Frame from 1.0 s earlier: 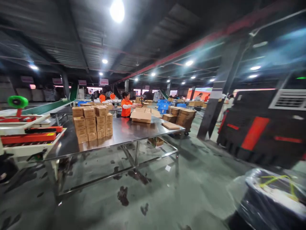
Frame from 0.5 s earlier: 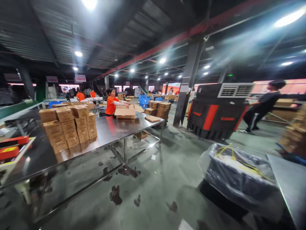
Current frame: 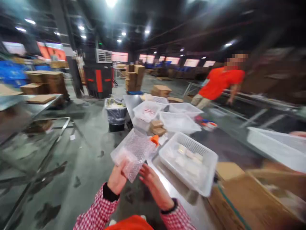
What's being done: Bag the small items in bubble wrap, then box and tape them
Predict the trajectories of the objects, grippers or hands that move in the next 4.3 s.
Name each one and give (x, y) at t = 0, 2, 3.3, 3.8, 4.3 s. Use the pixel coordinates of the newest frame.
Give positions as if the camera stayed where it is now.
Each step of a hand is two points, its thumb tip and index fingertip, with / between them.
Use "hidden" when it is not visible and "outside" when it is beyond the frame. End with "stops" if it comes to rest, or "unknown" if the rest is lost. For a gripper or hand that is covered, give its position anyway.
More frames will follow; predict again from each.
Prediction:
bubble wrap pouch with small item: (133, 153) (207, 177) (175, 156) (176, 152) (176, 152)
left hand: (129, 159)/(130, 156) (202, 181)/(200, 176) (167, 154)/(172, 153) unknown

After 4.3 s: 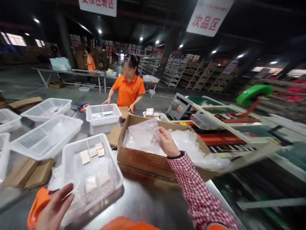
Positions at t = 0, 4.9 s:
clear bubble wrap bag: (142, 135) (76, 219)
right hand: (156, 132)/(154, 132) (68, 208)/(71, 202)

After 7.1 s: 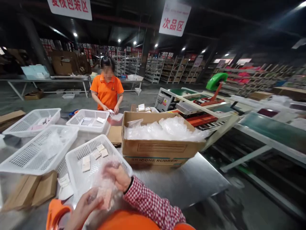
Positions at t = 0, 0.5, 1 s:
clear bubble wrap bag: (105, 187) (108, 187) (131, 171)
small flat cream box: hidden (109, 189) (135, 173)
right hand: (105, 168)/(105, 164) (105, 205)/(101, 176) (135, 190)/(128, 165)

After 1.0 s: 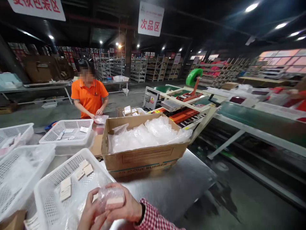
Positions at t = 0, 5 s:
right hand: (112, 229)/(107, 189) outside/(72, 219)

